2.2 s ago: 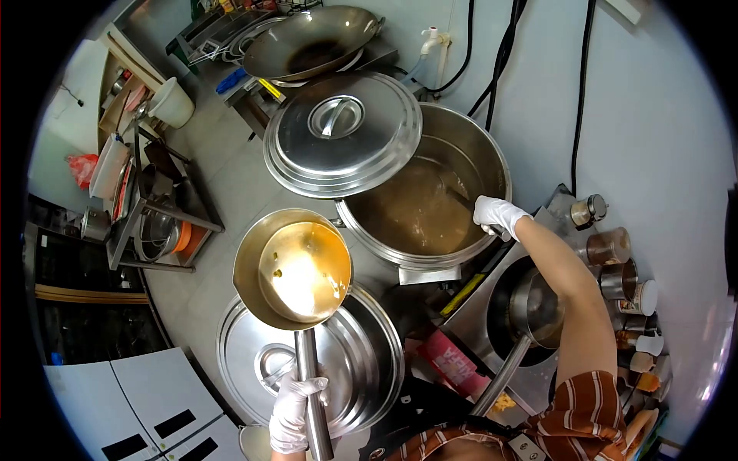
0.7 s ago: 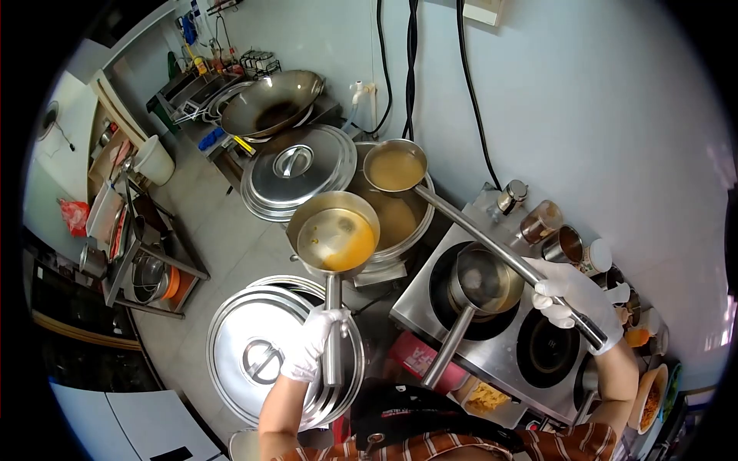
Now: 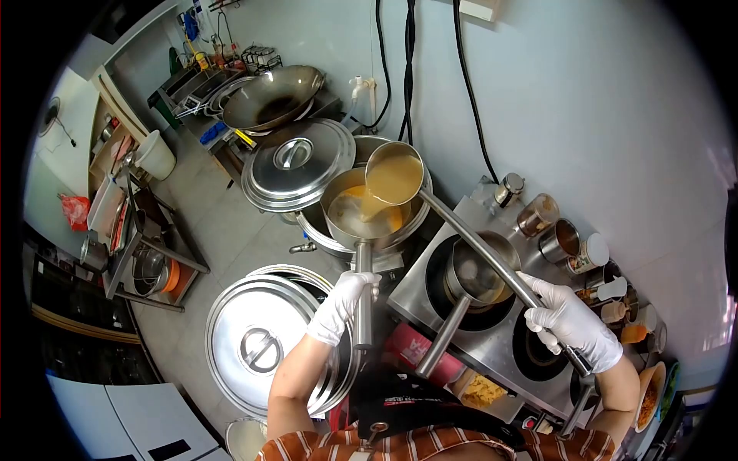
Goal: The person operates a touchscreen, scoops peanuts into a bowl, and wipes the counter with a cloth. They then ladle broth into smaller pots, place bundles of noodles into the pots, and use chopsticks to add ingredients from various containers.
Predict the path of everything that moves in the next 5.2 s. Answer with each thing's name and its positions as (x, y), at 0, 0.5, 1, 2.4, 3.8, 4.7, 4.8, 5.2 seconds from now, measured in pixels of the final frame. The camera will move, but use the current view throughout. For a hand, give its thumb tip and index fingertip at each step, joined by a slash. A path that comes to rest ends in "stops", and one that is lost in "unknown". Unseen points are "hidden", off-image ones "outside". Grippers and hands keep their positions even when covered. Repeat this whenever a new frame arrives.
long-handled steel ladle: (447, 214) (461, 216) (551, 294) (598, 408) (597, 394) (619, 422) (617, 419) (622, 422)
steel saucepan with deep yellow broth: (360, 214) (375, 219) (454, 256) (555, 335) stops
long brown chopsticks: hidden hidden (605, 380) (605, 380) (526, 362) (582, 402) (577, 408) (582, 419)
left hand: (378, 277)/(376, 279) (385, 286)/(385, 288) (451, 342)/(448, 342) (594, 387)/(584, 383) (521, 385)/(518, 383) (579, 411)/(577, 402) (577, 416)/(576, 407) (582, 427)/(579, 423)
right hand: (532, 317)/(519, 277) (536, 343)/(532, 298) (573, 421)/(587, 380) outside/(579, 445) outside/(586, 446) outside outside outside

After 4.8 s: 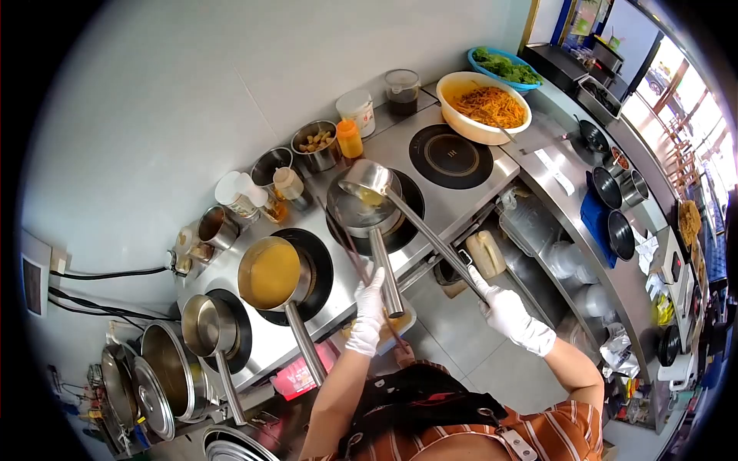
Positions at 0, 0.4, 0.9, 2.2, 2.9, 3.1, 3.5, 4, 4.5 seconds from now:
long-handled steel ladle: (408, 212) (401, 213) (174, 279) (174, 363) (161, 364) (163, 368) (174, 369) (161, 368) (147, 379)
steel saucepan with long handle: (364, 205) (352, 208) (176, 297) outside (153, 453) (153, 451) (156, 453) (152, 450) (150, 444)
long brown chopsticks: (362, 273) (359, 285) (197, 409) outside outside outside outside outside outside
left hand: (381, 271)/(376, 264) (381, 281)/(380, 279) (219, 412)/(220, 397) outside outside outside outside outside outside
right hand: (486, 304)/(475, 267) (483, 314)/(477, 276) (307, 362)/(298, 307) (180, 360)/(182, 358) (168, 358)/(167, 353) (169, 363)/(169, 359) (182, 367)/(185, 368) (164, 360)/(163, 361) (152, 365)/(151, 366)

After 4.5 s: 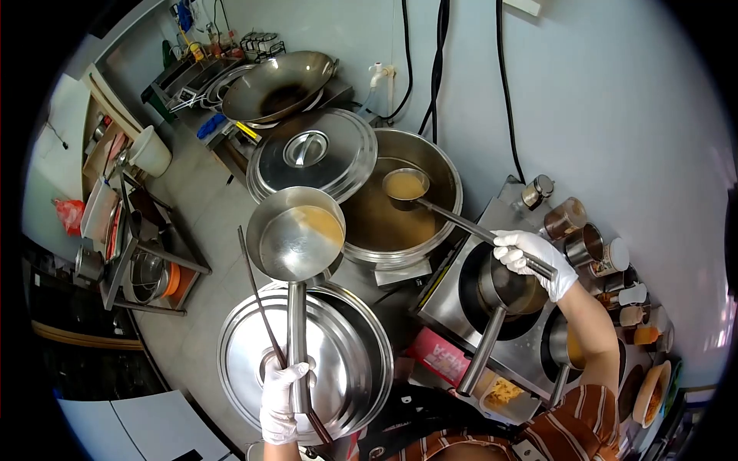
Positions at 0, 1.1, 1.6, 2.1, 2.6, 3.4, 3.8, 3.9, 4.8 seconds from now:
long-handled steel ladle: (444, 213) (476, 227) (483, 227) (507, 253) (602, 347) (623, 409) (623, 415) (631, 403) (447, 232)
steel saucepan with long handle: (295, 235) (386, 217) (403, 221) (461, 251) (601, 341) (618, 378) stops
long brown chopsticks: (274, 343) (368, 310) (380, 324) (426, 363) (570, 424) (599, 413) (592, 405) (600, 408) (313, 160)
left hand: (306, 365)/(306, 360) (398, 324)/(395, 323) (412, 339)/(409, 335) (451, 383)/(448, 373) (564, 445)/(562, 431) (598, 424)/(594, 423) (594, 414)/(587, 414) (601, 419)/(593, 417) (312, 175)/(309, 176)
right hand: (498, 241)/(494, 238) (591, 353)/(572, 311) (579, 365)/(574, 320) (580, 396)/(595, 364) outside/(612, 450) outside outside outside (490, 298)/(484, 267)

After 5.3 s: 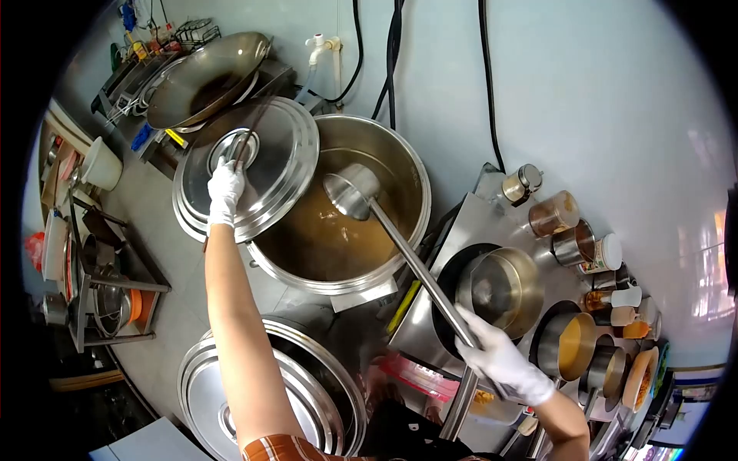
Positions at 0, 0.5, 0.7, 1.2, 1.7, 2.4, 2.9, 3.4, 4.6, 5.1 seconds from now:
long-handled steel ladle: (392, 230) (537, 339) (525, 364) (515, 365) (496, 360) stops
long brown chopsticks: (238, 159) (326, 168) (350, 177) (389, 261) outside outside outside hidden hidden hidden
round steel stockpot lid: (244, 165) (315, 188) (340, 197) stops
left hand: (240, 162)/(234, 162) (321, 185)/(314, 185) (347, 195)/(341, 193) (402, 288)/(400, 275) outside outside outside outside unknown
right hand: (462, 353)/(457, 314) outside/(572, 454) outside outside/(521, 453) outside (504, 394)/(501, 394) (532, 408)/(524, 406) (557, 406)/(545, 403) unknown

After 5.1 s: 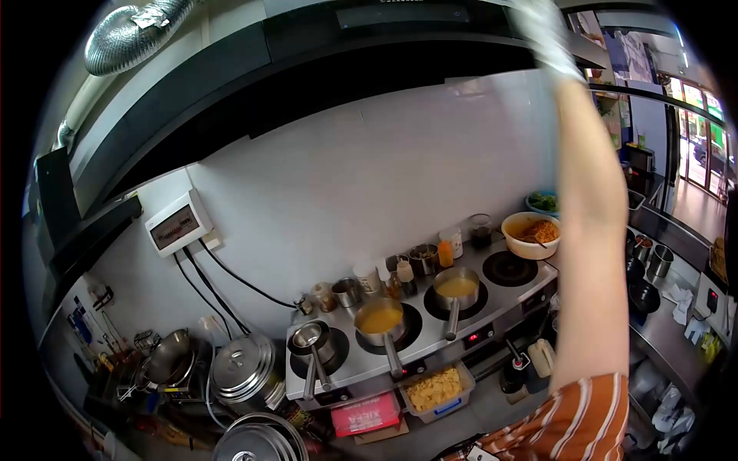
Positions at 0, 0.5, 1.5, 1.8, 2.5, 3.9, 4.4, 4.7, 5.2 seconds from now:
long brown chopsticks: hidden (316, 412) (308, 415) (413, 363) (500, 282) (532, 237) hidden hidden hidden

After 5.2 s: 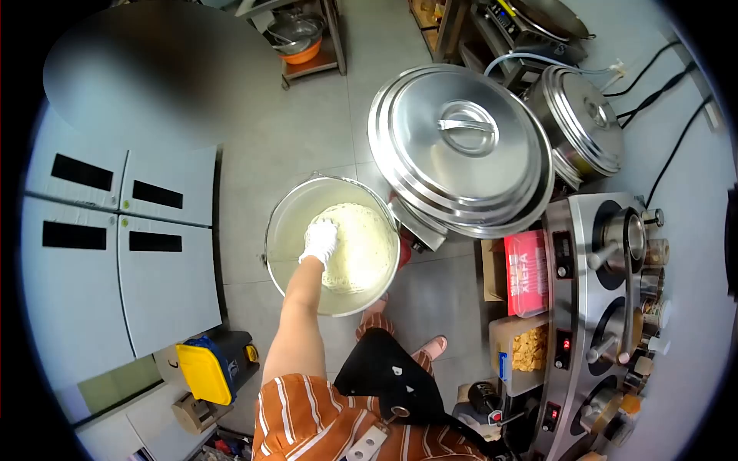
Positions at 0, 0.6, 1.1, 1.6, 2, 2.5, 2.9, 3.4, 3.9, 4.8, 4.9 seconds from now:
bundle of white noodles: (348, 242) (340, 232) (298, 244) hidden (174, 396) (290, 307) (220, 350) hidden (149, 210) (271, 268) (252, 277)
left hand: (336, 239)/(329, 228) (343, 239)/(342, 237) (307, 214)/(292, 211) unknown
right hand: (458, 420)/(459, 415) (444, 397)/(446, 392) (446, 349)/(451, 337) (387, 297)/(394, 257) (369, 296)/(382, 248) (406, 304)/(414, 279) (392, 297)/(401, 269) (367, 283)/(376, 240) (305, 268)/(311, 248) (306, 237)/(318, 209) (340, 240)/(349, 209)

